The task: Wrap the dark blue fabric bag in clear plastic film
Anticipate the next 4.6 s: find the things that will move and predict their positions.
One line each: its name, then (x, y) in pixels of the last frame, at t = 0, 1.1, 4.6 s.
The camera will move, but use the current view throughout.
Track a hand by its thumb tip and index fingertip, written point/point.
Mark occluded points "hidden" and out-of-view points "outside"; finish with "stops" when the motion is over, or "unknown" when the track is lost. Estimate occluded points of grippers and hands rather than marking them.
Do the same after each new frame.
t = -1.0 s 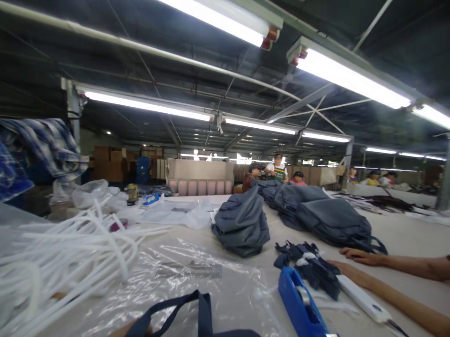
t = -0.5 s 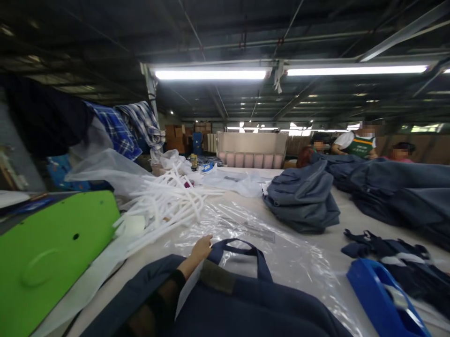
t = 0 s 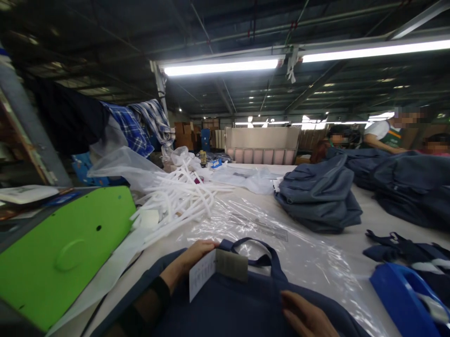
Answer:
dark blue fabric bag: (236, 309) (220, 311) (219, 312)
paper hang tags: (217, 269) (207, 283) hidden
left hand: (219, 249)/(222, 250) (204, 252)/(213, 247) (238, 285)/(227, 276)
right hand: (283, 309)/(275, 295) (225, 281)/(217, 274) (250, 294)/(249, 283)

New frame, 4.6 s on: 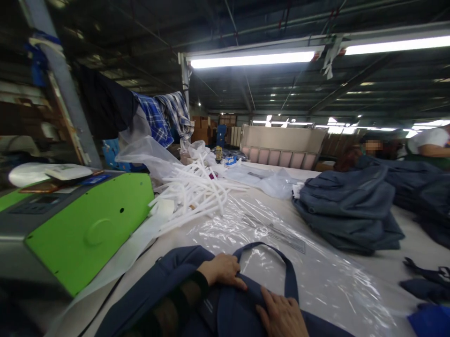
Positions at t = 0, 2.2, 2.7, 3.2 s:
dark blue fabric bag: (229, 314) hidden (249, 308) (169, 286)
right hand: (261, 301)/(260, 290) outside (291, 334)/(281, 319) (263, 269)/(266, 276)

